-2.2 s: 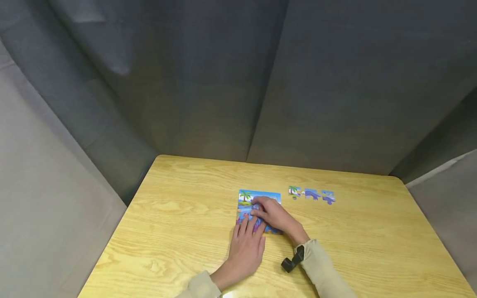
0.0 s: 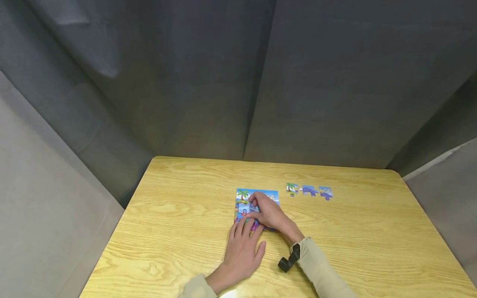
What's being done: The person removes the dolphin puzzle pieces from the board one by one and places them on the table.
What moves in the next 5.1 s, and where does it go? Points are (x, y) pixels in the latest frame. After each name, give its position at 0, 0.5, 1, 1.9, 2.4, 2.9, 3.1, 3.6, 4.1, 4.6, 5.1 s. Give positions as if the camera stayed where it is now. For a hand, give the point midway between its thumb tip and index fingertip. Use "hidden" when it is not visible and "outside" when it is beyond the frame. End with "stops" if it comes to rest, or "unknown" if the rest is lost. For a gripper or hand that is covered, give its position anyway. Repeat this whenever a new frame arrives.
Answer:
light blue sea puzzle piece: (244, 208) (245, 208) (245, 207) (246, 207) (249, 207) (251, 207) (256, 207) (275, 206) (291, 205) stops
right hand: (255, 207) (253, 207) (253, 207) (253, 207) (255, 206) (259, 205) (264, 205) (283, 205) (299, 203) stops

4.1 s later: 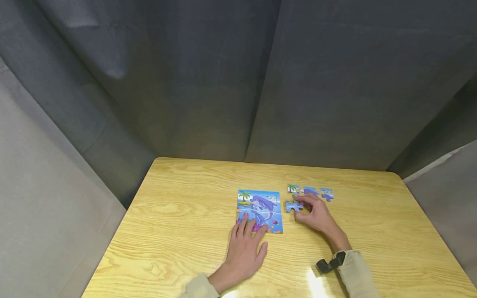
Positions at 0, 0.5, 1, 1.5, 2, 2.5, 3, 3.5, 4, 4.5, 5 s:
right hand: (300, 205) (302, 206) (302, 206) (300, 204) (286, 207) (275, 206) (269, 208) stops

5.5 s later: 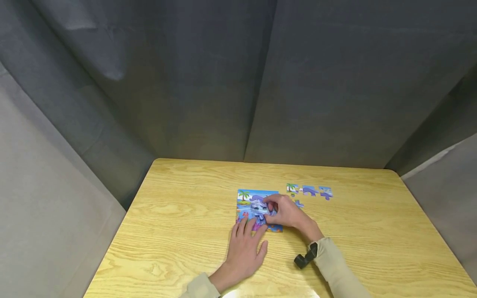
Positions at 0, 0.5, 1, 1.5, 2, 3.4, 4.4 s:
dolphin face puzzle piece: (260, 208) (269, 207) (276, 206) (284, 207) (294, 206) (311, 206) hidden
right hand: (270, 208) (279, 207) (286, 207) (292, 207) (302, 206) (319, 206) (303, 206)

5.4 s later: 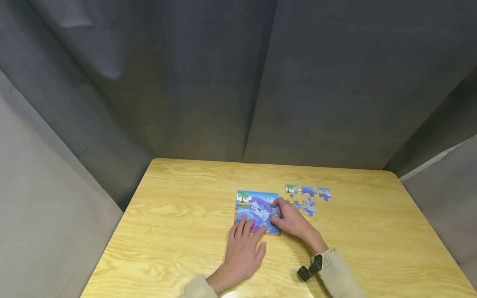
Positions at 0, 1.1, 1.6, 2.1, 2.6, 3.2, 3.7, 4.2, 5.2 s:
blue and purple dolphin body puzzle piece: (273, 211) (272, 211) (268, 211) (271, 211) (272, 211) (278, 210) (297, 207) (317, 207) (325, 208)
right hand: (278, 210) (277, 210) (275, 208) (275, 211) (277, 212) (288, 211) (307, 209) (327, 208) (334, 208)

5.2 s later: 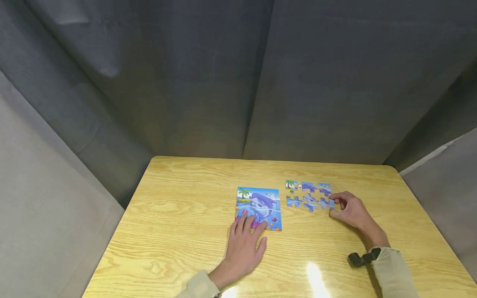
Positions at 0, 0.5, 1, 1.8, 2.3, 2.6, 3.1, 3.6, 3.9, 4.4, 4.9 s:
left hand: (272, 228) (272, 228) (273, 227) (254, 213) (250, 211) (251, 211) (251, 210) (251, 211) stops
right hand: (335, 203) (332, 201) (296, 208) (260, 214) stops

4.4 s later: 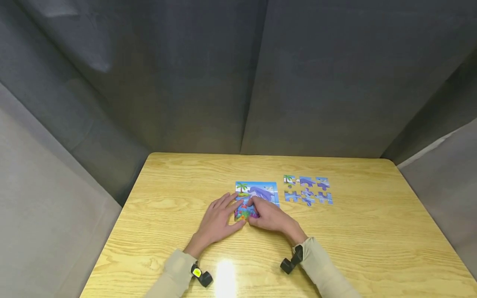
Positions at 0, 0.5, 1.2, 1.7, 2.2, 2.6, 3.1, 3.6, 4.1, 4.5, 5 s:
seaweed and coral corner puzzle piece: (244, 213) (245, 211) (245, 211) (245, 210) (246, 210) (246, 210) (264, 214) (283, 213) (291, 214) stops
right hand: (254, 211) (255, 211) (255, 209) (254, 211) (253, 211) (256, 212) (272, 213) (291, 214) (299, 214) stops

